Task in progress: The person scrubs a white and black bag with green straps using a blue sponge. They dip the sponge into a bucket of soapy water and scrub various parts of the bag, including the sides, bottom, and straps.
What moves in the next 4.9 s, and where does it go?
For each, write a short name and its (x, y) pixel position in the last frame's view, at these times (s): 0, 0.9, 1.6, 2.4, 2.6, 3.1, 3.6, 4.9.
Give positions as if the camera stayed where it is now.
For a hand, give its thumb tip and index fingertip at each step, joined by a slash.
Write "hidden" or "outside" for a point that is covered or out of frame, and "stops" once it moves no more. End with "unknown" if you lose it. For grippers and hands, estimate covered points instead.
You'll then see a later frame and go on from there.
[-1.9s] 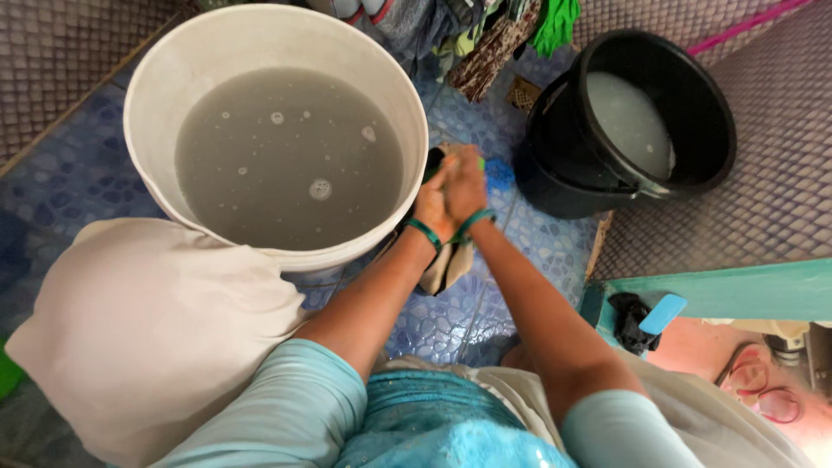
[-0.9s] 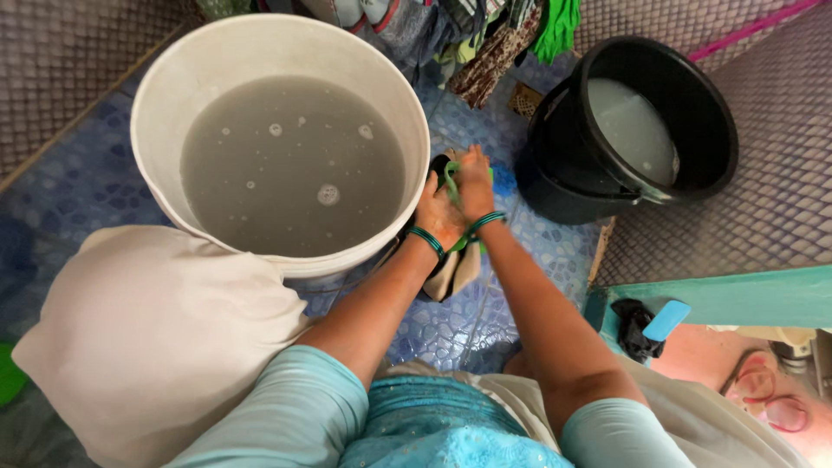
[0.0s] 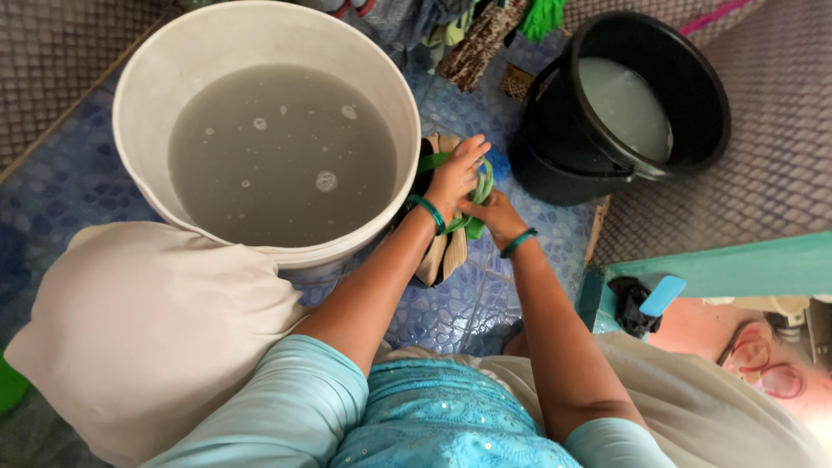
cream and black bag with green straps: (445, 214) (435, 207) (433, 193) (457, 206) (484, 182) (414, 140) (397, 112) (385, 138)
blue scrubbing sponge: (493, 162) (493, 162) (493, 162) (485, 237) (513, 227) (534, 145) (423, 106) (399, 19)
left hand: (473, 143)/(482, 136) (445, 191)/(430, 153) (443, 187)/(428, 161) (467, 189)/(467, 173) (482, 165)/(476, 149) (335, 108)/(322, 89) (316, 83)/(293, 62) (330, 97)/(312, 61)
right hand: (461, 205)/(459, 190) (491, 203)/(486, 197) (465, 199)/(470, 176) (475, 240)/(480, 236) (502, 217)/(495, 212) (517, 145)/(499, 142) (387, 157)/(402, 109) (366, 28)/outside

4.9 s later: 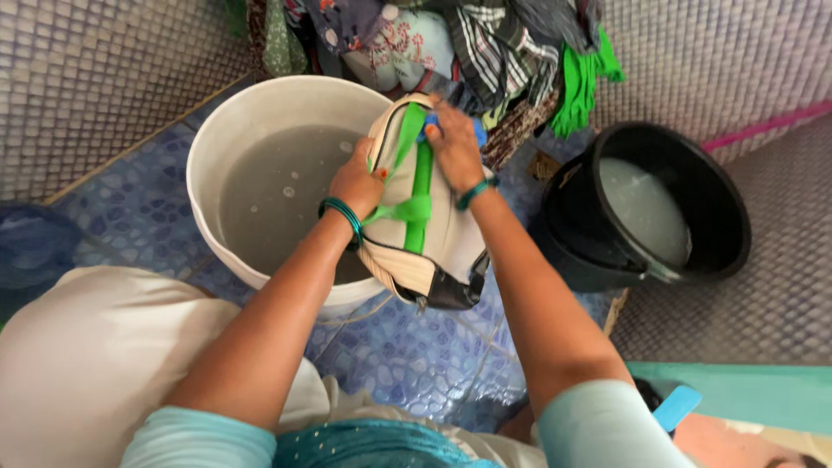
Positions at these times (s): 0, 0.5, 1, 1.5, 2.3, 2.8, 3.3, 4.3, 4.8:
cream and black bag with green straps: (424, 208) (428, 213) (439, 210) (446, 181) (420, 189) (422, 193) stops
blue scrubbing sponge: (452, 130) (457, 143) (493, 282) (566, 225) (480, 131) (465, 138) (423, 176) (426, 115) (442, 223)
left hand: (384, 170)/(375, 140) (389, 172)/(382, 144) (393, 165)/(388, 145) (358, 133)/(349, 116) (358, 172)/(331, 151) (357, 175)/(319, 148) (357, 177)/(332, 158) (361, 172)/(340, 150) (363, 173)/(344, 148)
right hand: (424, 123)/(430, 98) (441, 146)/(452, 121) (506, 237)/(491, 237) (531, 225)/(548, 194) (444, 143)/(453, 113) (436, 158)/(430, 134) (410, 197)/(413, 171) (417, 147)/(407, 124) (427, 241)/(439, 233)

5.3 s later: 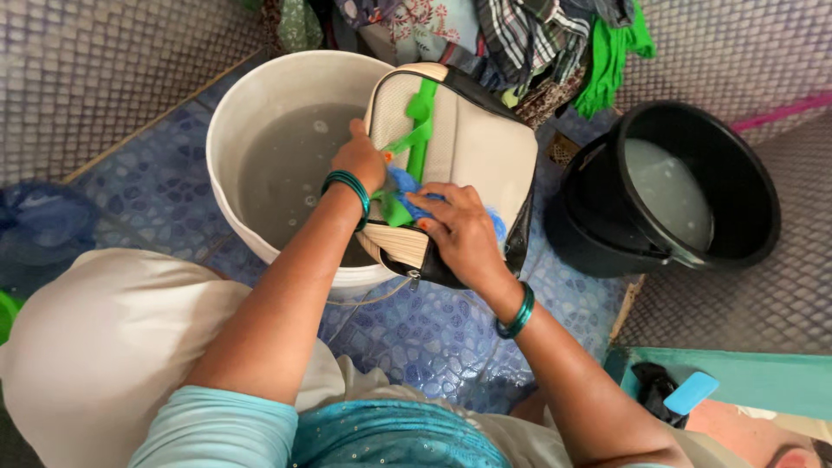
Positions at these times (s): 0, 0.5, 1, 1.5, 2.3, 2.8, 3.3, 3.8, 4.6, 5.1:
blue scrubbing sponge: (439, 205) (440, 202) (448, 188) (453, 145) (435, 220) (446, 248) (480, 222) (446, 176) (472, 158) (458, 194)
right hand: (428, 225)/(418, 203) (433, 226)/(423, 207) (431, 198)/(429, 193) (435, 149)/(440, 141) (402, 247)/(404, 233) (429, 282)/(423, 277) (466, 240)/(472, 241) (401, 200)/(410, 180) (453, 158)/(460, 146) (436, 201)/(437, 183)

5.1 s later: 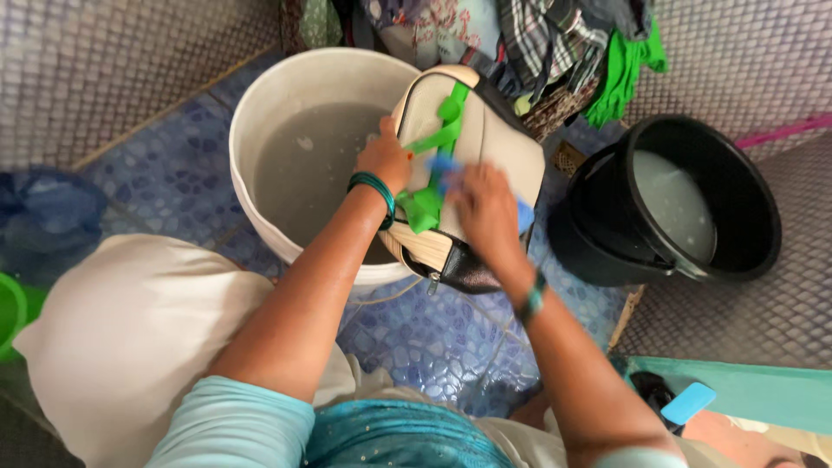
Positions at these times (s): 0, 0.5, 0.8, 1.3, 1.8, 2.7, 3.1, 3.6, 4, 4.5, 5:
cream and black bag with green straps: (462, 177) (460, 175) (460, 179) (460, 184) (461, 181) (567, 134) (433, 187) (440, 176) (449, 179) (458, 188) (447, 175)
blue scrubbing sponge: (478, 190) (472, 193) (486, 118) (490, 119) (535, 258) (530, 221) (542, 211) (541, 178) (624, 190) (489, 247) (509, 262)
left hand: (403, 150)/(387, 122) (401, 154)/(386, 127) (403, 153)/(387, 126) (395, 155)/(383, 128) (419, 153)/(383, 136) (474, 52)/(494, 21) (347, 118)/(377, 109) (385, 132)/(346, 69) (394, 150)/(382, 124) (392, 155)/(366, 128) (387, 153)/(364, 130)
right hand: (456, 196)/(457, 178) (444, 201)/(445, 195) (451, 114)/(455, 108) (457, 116)/(459, 105) (556, 215)/(525, 218) (544, 204)/(562, 189) (463, 248)/(475, 223) (507, 215)/(537, 179) (619, 180)/(635, 160) (467, 269)/(474, 259) (498, 263)/(514, 258)

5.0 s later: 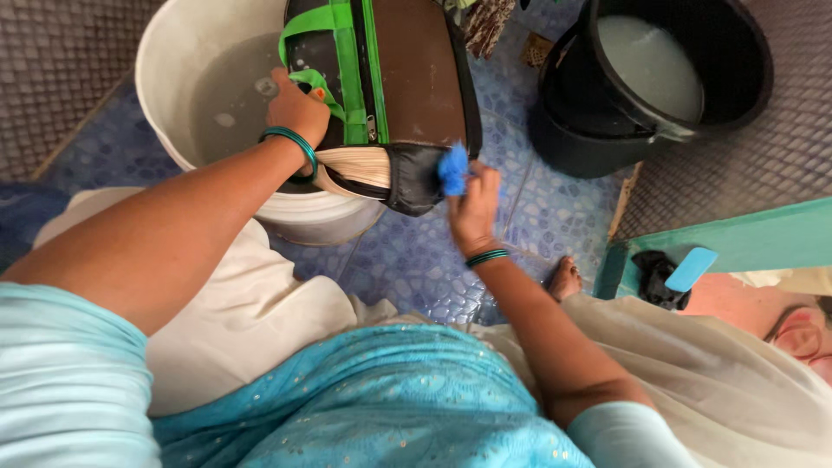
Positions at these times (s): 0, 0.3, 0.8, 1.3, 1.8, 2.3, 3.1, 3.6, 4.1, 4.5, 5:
cream and black bag with green straps: (382, 101) (383, 93) (377, 98) (376, 96) (360, 95) (369, 99) (364, 90) (364, 100) (362, 119) (361, 109) (366, 121)
blue scrubbing sponge: (455, 172) (428, 214) (456, 142) (384, 130) (386, 32) (324, 24) (451, 25) (458, 37) (378, 26) (426, 25) (430, 17)
left hand: (312, 92)/(282, 72) (309, 89)/(277, 68) (310, 91)/(271, 73) (324, 81)/(280, 72) (313, 119)/(299, 57) (321, 111)/(298, 47) (317, 87)/(238, 54) (316, 90)/(313, 57) (301, 84)/(294, 58) (302, 82)/(292, 56) (305, 87)/(291, 68)
right hand: (446, 176)/(459, 167) (428, 226)/(431, 205) (449, 157)/(452, 150) (380, 149)/(378, 123) (365, 36)/(356, 28) (306, 25)/outside (424, 30)/(435, 4) (462, 24)/outside (399, 22)/(392, 15) (422, 38)/(421, 19) (432, 28)/(437, 7)

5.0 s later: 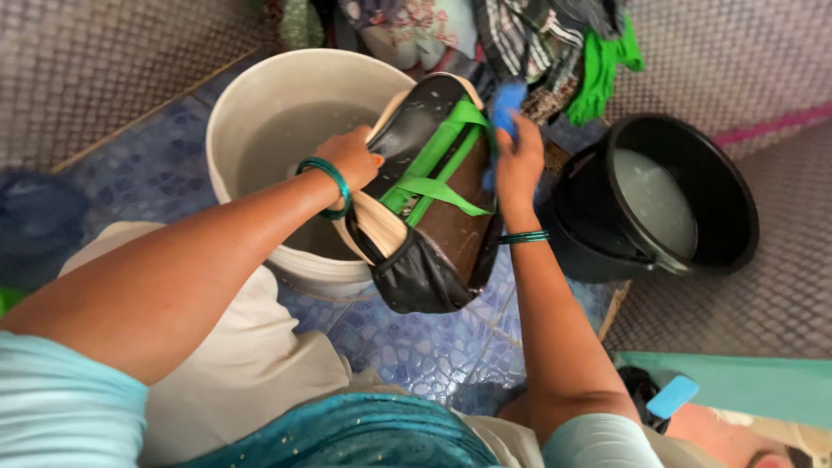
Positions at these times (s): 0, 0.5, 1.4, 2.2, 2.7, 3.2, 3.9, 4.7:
cream and black bag with green straps: (424, 195) (426, 198) (426, 202) (434, 196) (434, 211) (431, 211) (430, 216) (432, 217)
blue scrubbing sponge: (503, 124) (420, 125) (462, 135) (445, 123) (492, 128) (488, 153) (507, 175) (514, 187)
left hand: (378, 156)/(369, 136) (379, 159)/(372, 140) (383, 163)/(373, 150) (392, 175)/(385, 133) (398, 167)/(394, 125) (397, 167)/(399, 121) stops
right hand: (502, 133)/(512, 117) (411, 154)/(402, 135) (435, 133)/(427, 113) (425, 128)/(423, 118) (473, 102)/(468, 72) (495, 159)/(493, 145) (485, 164)/(475, 148) (499, 172)/(493, 161)

